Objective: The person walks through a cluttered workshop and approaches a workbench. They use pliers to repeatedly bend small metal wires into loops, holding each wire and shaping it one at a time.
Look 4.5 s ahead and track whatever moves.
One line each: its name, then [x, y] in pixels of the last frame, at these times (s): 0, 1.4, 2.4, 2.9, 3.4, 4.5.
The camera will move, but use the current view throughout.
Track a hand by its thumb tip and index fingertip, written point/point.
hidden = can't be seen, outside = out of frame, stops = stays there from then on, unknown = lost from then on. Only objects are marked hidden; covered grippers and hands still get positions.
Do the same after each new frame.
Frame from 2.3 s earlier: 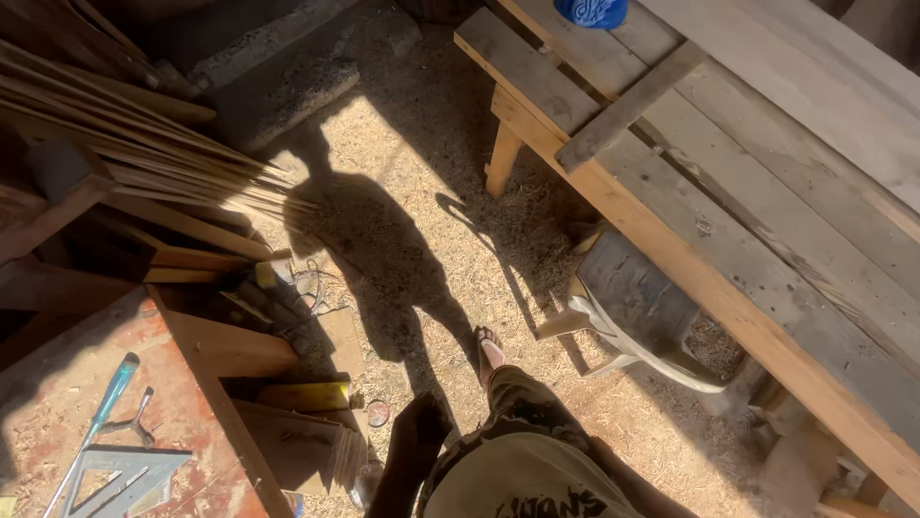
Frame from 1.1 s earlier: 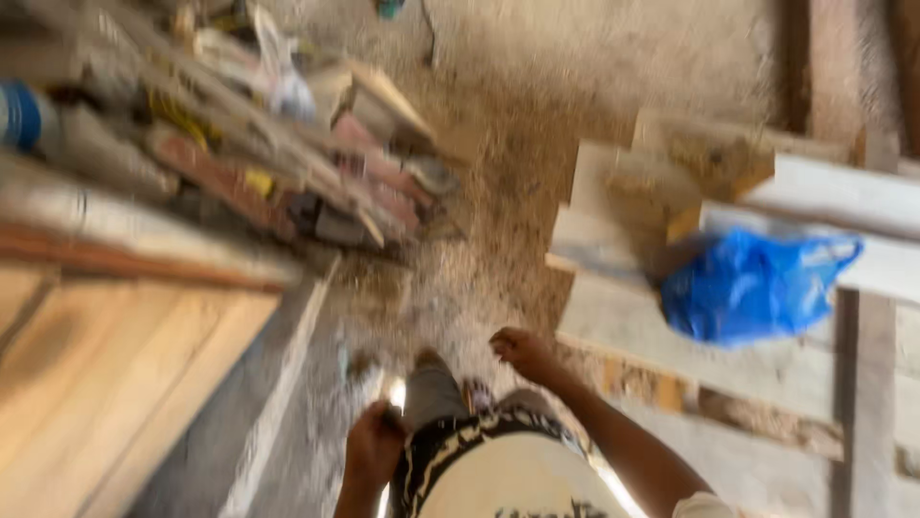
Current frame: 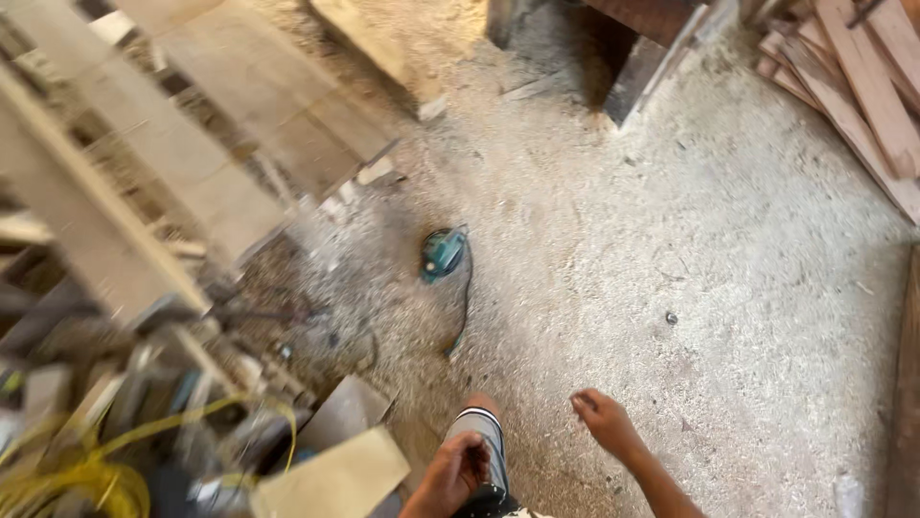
bunch of short metal wires: [471, 462] outside outside outside outside outside
left hand: [478, 433]/[480, 442] outside outside outside outside outside
right hand: [573, 399]/[569, 401] outside outside outside outside outside

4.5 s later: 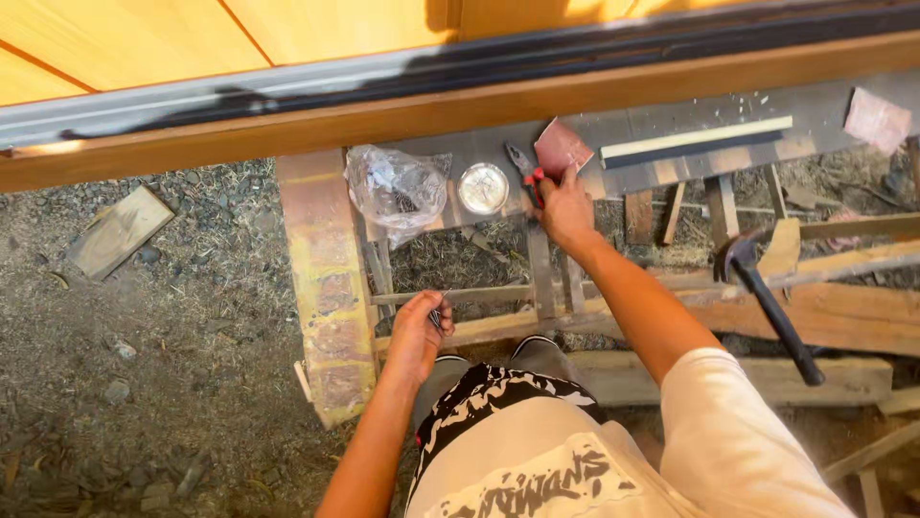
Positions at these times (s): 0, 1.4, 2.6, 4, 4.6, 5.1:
red and black pliers: [529, 176] [511, 250] [519, 262] [567, 276] [552, 276] [569, 266]
bunch of short metal wires: [436, 317] hidden hidden [514, 266] [522, 273] [523, 266]
left hand: [435, 298]/[436, 306] [479, 213]/[485, 226] [500, 227]/[502, 237] [509, 251]/[522, 239] [521, 254]/[535, 242] [517, 247]/[536, 243]
right hand: [527, 216]/[538, 186] [519, 280]/[508, 266] [505, 281]/[507, 275] [533, 287]/[551, 268] [538, 278]/[552, 257] [550, 267]/[564, 251]

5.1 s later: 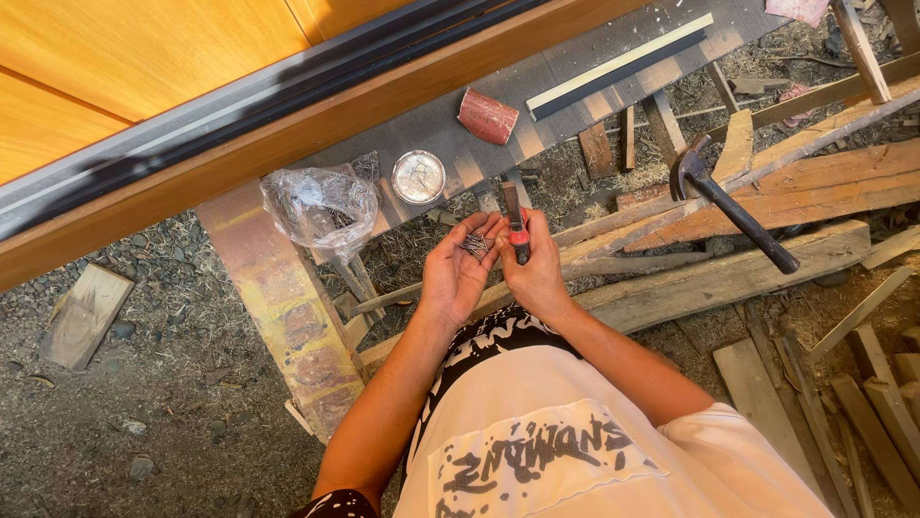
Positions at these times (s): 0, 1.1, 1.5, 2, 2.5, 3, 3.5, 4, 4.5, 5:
red and black pliers: [517, 233] [498, 244] [498, 247] [496, 245] [497, 252] [546, 213] [542, 232] [502, 242] [541, 231] [524, 239]
bunch of short metal wires: [474, 245] hidden hidden hidden hidden hidden [450, 231] [480, 252] [483, 268] [457, 265]
short metal wire: hidden [473, 219] [477, 222] [475, 225] [481, 226] [450, 194] hidden hidden hidden hidden
short metal wire: hidden hidden hidden hidden hidden hidden hidden hidden [497, 249] [468, 235]
left hand: [462, 227]/[481, 217] [466, 217]/[471, 221] [468, 220]/[474, 226] [467, 221]/[472, 227] [473, 224]/[478, 226] [451, 197]/[455, 199] [441, 214]/[453, 199] [470, 233]/[478, 212] [480, 247]/[484, 236] [459, 239]/[460, 236]
right hand: [500, 239]/[508, 219] [503, 286]/[487, 252] [503, 285]/[490, 250] [493, 279]/[488, 249] [486, 286]/[487, 270] [538, 245]/[545, 232] [514, 258]/[526, 234] [494, 252]/[501, 223] [507, 249]/[520, 231] [521, 269]/[508, 243]

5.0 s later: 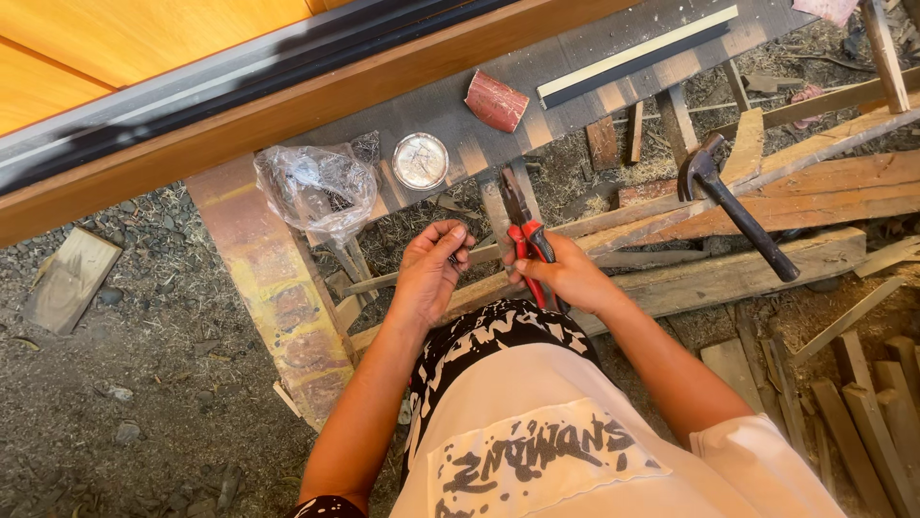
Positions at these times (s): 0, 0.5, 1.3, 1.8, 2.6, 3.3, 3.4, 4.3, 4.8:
red and black pliers: [526, 235] [515, 241] [510, 252] [513, 255] [519, 273] [572, 254] [569, 256] [517, 239] [531, 223]
bunch of short metal wires: [456, 258] hidden hidden hidden hidden hidden [417, 200] [486, 250] hidden
short metal wire: [469, 227] [486, 225] [482, 239] [485, 242] [496, 253] [415, 162] hidden hidden hidden
left hand: [459, 230]/[461, 228] [475, 228]/[477, 219] [471, 240]/[473, 235] [474, 243]/[476, 240] [485, 252]/[487, 247] [413, 165]/[418, 168] [415, 169]/[428, 170] [477, 229]/[486, 206] [495, 243]/[497, 236]
right hand: [521, 265]/[510, 238] [520, 273]/[509, 248] [514, 280]/[510, 250] [518, 282]/[513, 250] [511, 299]/[519, 285] [547, 275]/[553, 265] [543, 278]/[549, 263] [503, 245]/[512, 221] [504, 243]/[516, 225]

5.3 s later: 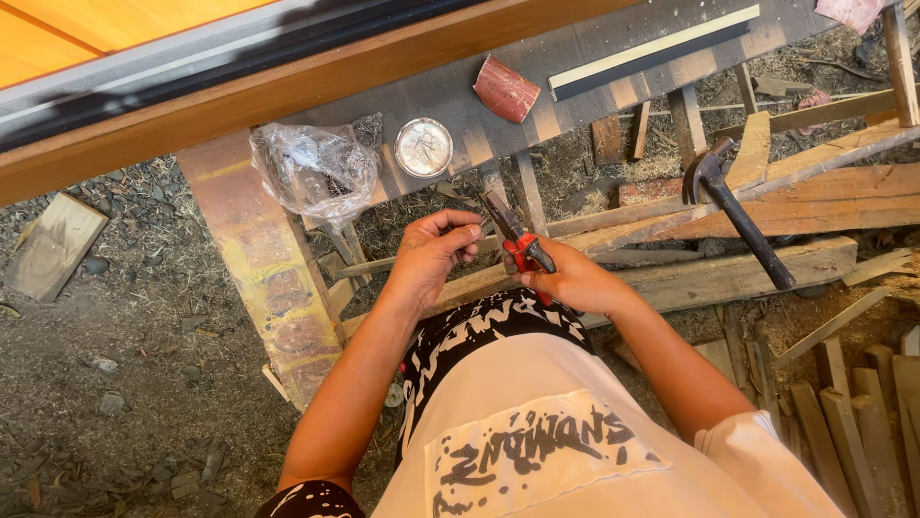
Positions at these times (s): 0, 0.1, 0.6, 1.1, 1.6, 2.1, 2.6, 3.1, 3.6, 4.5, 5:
red and black pliers: [522, 246] [516, 246] [517, 242] [521, 253] [558, 282] [602, 249] [567, 244] [525, 232] [513, 250] [498, 286] [497, 276]
bunch of short metal wires: hidden hidden hidden hidden hidden hidden [460, 223] [488, 243] hidden hidden hidden
short metal wire: [486, 224] [486, 226] [489, 226] [498, 237] [539, 260] hidden hidden hidden hidden hidden hidden
left hand: [473, 228]/[477, 222] [474, 227]/[478, 221] [477, 228]/[481, 223] [488, 237]/[490, 234] [531, 261]/[536, 258] [452, 189]/[454, 188] [458, 206]/[473, 192] [486, 221]/[498, 206] [489, 223]/[506, 210] [489, 239]/[509, 229] [497, 252]/[514, 242]
right hand: [523, 279]/[507, 254] [521, 278]/[507, 252] [523, 275]/[514, 223] [513, 281]/[518, 258] [547, 302]/[552, 289] [577, 265]/[577, 260] [530, 265]/[544, 244] [508, 238]/[527, 210] [527, 262]/[511, 228] [514, 284]/[501, 254] [537, 289]/[506, 255]

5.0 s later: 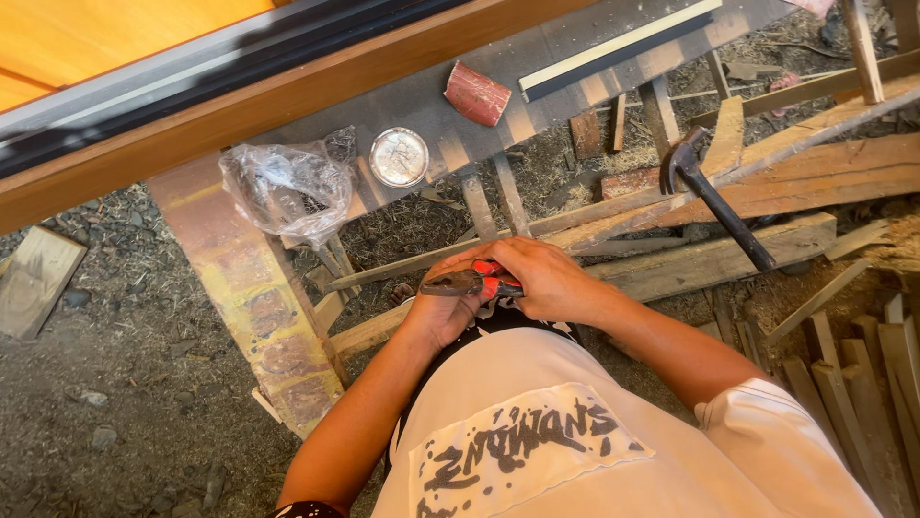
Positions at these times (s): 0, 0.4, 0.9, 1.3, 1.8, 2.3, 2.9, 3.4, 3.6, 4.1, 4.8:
red and black pliers: [479, 282] [523, 244] [511, 268] [532, 249] [512, 264] [512, 264] [521, 263] [569, 250] [569, 257] [519, 246] [515, 249]
bunch of short metal wires: hidden [485, 282] [497, 298] [476, 282] hidden hidden hidden hidden [396, 200] [472, 251] [459, 259]
short metal wire: hidden hidden hidden [480, 244] [488, 224] [491, 228] [501, 227] [402, 157] hidden hidden hidden
left hand: [477, 258]/[494, 246] [485, 253]/[500, 257] [497, 262]/[504, 264] [474, 246]/[475, 258] [482, 227]/[479, 247] [484, 230]/[481, 251] [497, 228]/[496, 244] [405, 160]/[407, 182] [385, 158]/[408, 182] [461, 228]/[477, 215] [447, 244]/[459, 231]
right hand: [520, 292]/[486, 260] [506, 260]/[511, 231] [511, 284]/[514, 246] [521, 281]/[513, 245] [514, 302]/[505, 257] [506, 297]/[505, 273] [509, 294]/[513, 278] [546, 271]/[550, 254] [545, 277]/[549, 260] [491, 262]/[506, 232] [487, 261]/[497, 242]

